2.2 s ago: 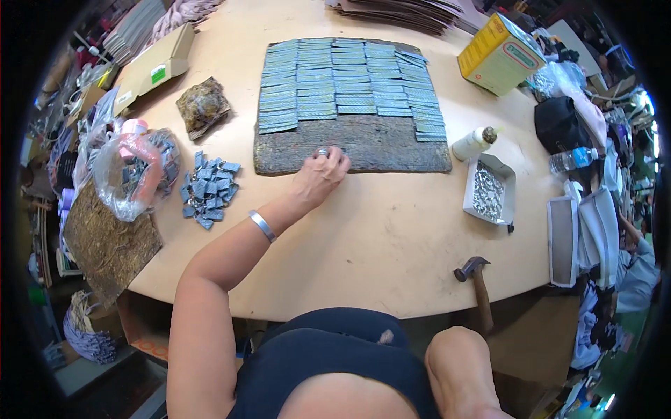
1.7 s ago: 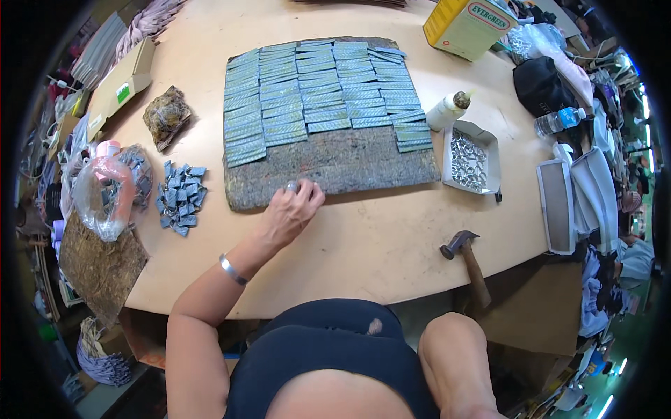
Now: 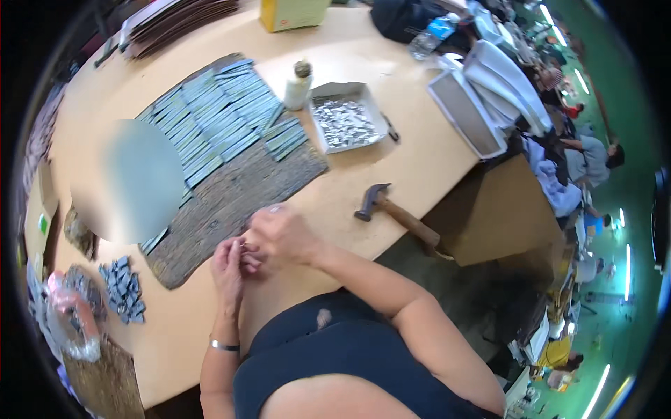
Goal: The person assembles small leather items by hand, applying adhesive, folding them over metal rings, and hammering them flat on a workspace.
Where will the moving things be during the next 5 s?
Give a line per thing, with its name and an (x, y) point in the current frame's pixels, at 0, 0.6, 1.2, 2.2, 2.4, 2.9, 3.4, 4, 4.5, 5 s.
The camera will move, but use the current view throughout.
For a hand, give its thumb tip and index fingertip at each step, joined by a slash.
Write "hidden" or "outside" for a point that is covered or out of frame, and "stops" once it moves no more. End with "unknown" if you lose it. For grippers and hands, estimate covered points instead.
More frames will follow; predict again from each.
blue patterned leather strip: (290, 148) (284, 148) (288, 155) (247, 210) (265, 203) (258, 227) (254, 227) stops
silver metal D-ring: (248, 246) (246, 250) (246, 251) (236, 236) (244, 234) (245, 230) (253, 228) (252, 235) (239, 240) (238, 236)
left hand: (235, 242)/(243, 239) (244, 248)/(248, 239) (243, 249)/(248, 246) (230, 237)/(231, 241) (234, 229)/(238, 230) (243, 232)/(243, 222) (243, 230)/(248, 220) (243, 234)/(245, 230) (236, 236)/(241, 230) (243, 240)/(234, 243)
right hand: (257, 235)/(259, 232) (285, 157)/(283, 146) (285, 160)/(288, 153) (259, 210)/(244, 198) (267, 210)/(252, 193) (263, 231)/(252, 223) (260, 230)/(248, 208) (257, 233)/(244, 214) (250, 233)/(244, 214) (267, 230)/(254, 215)

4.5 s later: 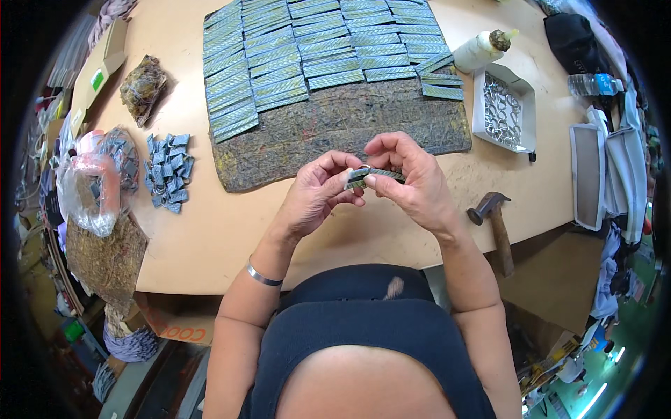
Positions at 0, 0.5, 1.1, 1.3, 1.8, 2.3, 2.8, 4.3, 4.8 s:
blue patterned leather strip: (373, 176) (375, 179) (379, 184) (379, 184) (379, 182) (376, 180) (375, 189) (372, 195) (374, 199)
silver metal D-ring: (351, 178) (353, 175) (351, 178) (350, 179) (352, 180) (347, 181) (349, 188) (351, 198) (353, 199)
left hand: (352, 173)/(355, 167) (358, 182)/(343, 179) (365, 186)/(344, 180) (366, 185)/(345, 179) (366, 183)/(346, 177) (366, 182)/(364, 173) (370, 188)/(365, 182) (370, 197)/(366, 192) (373, 200)/(369, 195)
right hand: (370, 178)/(370, 152) (390, 183)/(384, 159) unknown

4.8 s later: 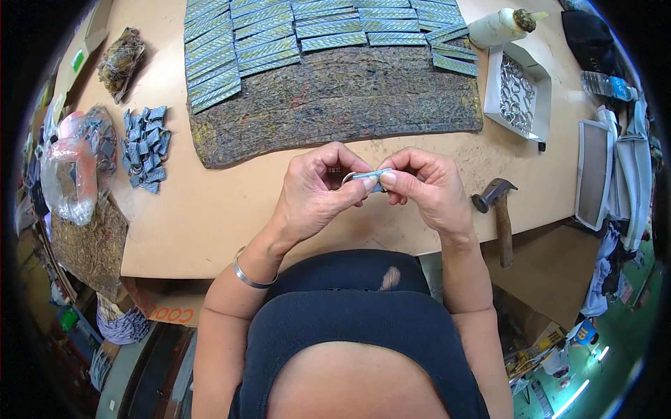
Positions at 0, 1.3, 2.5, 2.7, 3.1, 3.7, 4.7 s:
hammer with wooden handle: (503, 216) (503, 216) (459, 210) (413, 213) (434, 185) (424, 215) (413, 197)
blue patterned leather strip: (372, 179) (370, 174) (374, 165) stops
silver metal D-ring: (348, 178) (345, 171) (358, 170) stops
left hand: (371, 180)/(366, 173) (364, 171)/(361, 170) stops
right hand: (385, 174)/(377, 174) (379, 171)/(379, 182) (447, 220)/(464, 191) (422, 217)/(432, 186) (424, 195)/(439, 160) (418, 208)/(424, 172) (411, 200)/(415, 165)

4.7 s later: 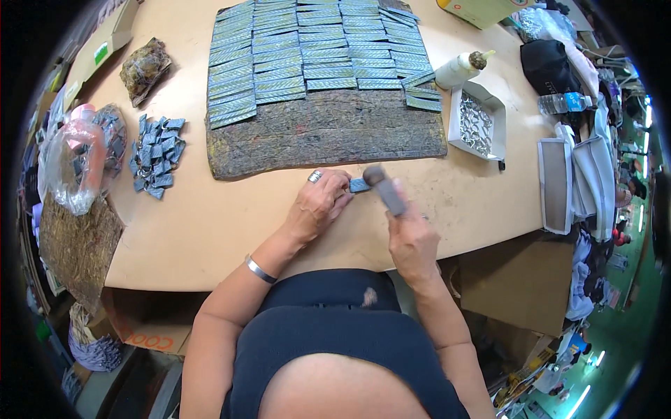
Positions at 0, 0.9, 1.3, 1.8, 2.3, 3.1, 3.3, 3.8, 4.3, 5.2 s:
hammer with wooden handle: (393, 202) (419, 201) (422, 204) (420, 204) (422, 202) (421, 204) (421, 203) (418, 203) (414, 208) (414, 208)
blue patterned leather strip: (359, 185) (357, 188) (205, 166) (199, 167) stops
silver metal D-ring: (346, 189) (239, 179) (196, 177) stops
folded blue leather tab with ring: hidden hidden hidden hidden hidden hidden hidden (186, 171) (331, 215) (328, 218)
left hand: (348, 196)/(344, 186) (354, 193)/(348, 179) (209, 176)/(199, 162) (169, 135)/(169, 124) (184, 153)/(185, 145) (185, 160)/(179, 140) (190, 171)/(182, 148) (194, 173)/(193, 162) (339, 218)/(334, 205) (330, 223)/(325, 206)
right hand: (391, 214)/(393, 181) (417, 201)/(420, 181) (419, 199)/(420, 182) (418, 199)/(418, 183) (418, 198)/(418, 182) (419, 198)/(418, 183) (418, 199)/(418, 184) (417, 200)/(425, 188) (352, 206)/(338, 205) (341, 211)/(335, 214)

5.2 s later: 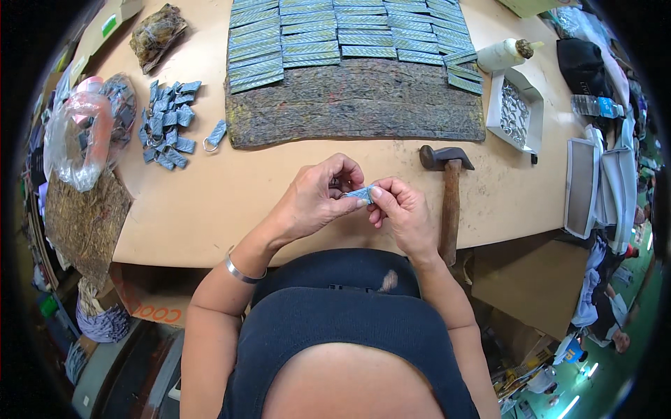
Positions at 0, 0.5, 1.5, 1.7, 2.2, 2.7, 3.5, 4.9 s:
hammer with wooden handle: (451, 194) (451, 194) (431, 216) (431, 213) (428, 221) (412, 206) (450, 185) (438, 197)
folded blue leather tab with ring: (359, 196) (363, 198) (372, 189) (371, 189) (370, 190) (370, 190) (353, 170) hidden
left hand: (361, 202)/(357, 183) (364, 204)/(368, 186) (356, 200)/(365, 193) (358, 200)/(363, 193) (359, 200)/(361, 194) (361, 200)/(360, 196) (339, 182)/(346, 172) (264, 144)/(269, 126)
right hand: (374, 190)/(366, 192) (374, 189)/(379, 190) (416, 219)/(423, 196) (421, 218)/(426, 191) (424, 231)/(430, 208) (418, 220)/(415, 189) (443, 193)/(458, 175) (505, 110)/(503, 103)

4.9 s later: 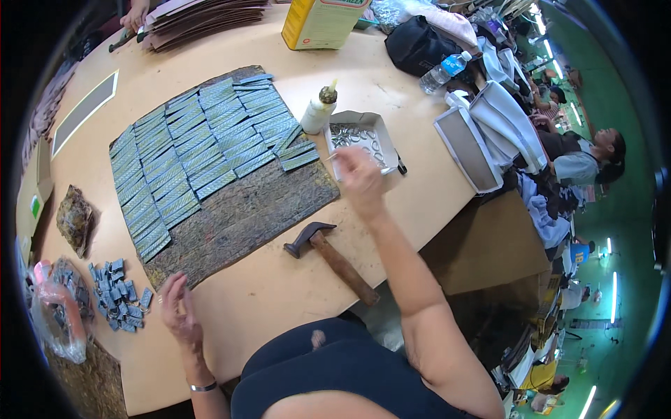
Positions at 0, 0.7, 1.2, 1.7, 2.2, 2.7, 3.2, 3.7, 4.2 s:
silver metal D-ring: (332, 156) (236, 268) (251, 265) (243, 269) hidden hidden hidden hidden hidden
white cardboard box of metal rings: (360, 141) (360, 141) (360, 141) (360, 141) (360, 141) (367, 163) (367, 207) stops
left hand: (185, 290)/(181, 277) (238, 270)/(235, 270) (251, 269)/(247, 269) (245, 273)/(241, 271) (238, 268)/(236, 269) (227, 269)/(227, 271) stops
right hand: (340, 159)/(335, 155) (409, 400)/(423, 394) unknown

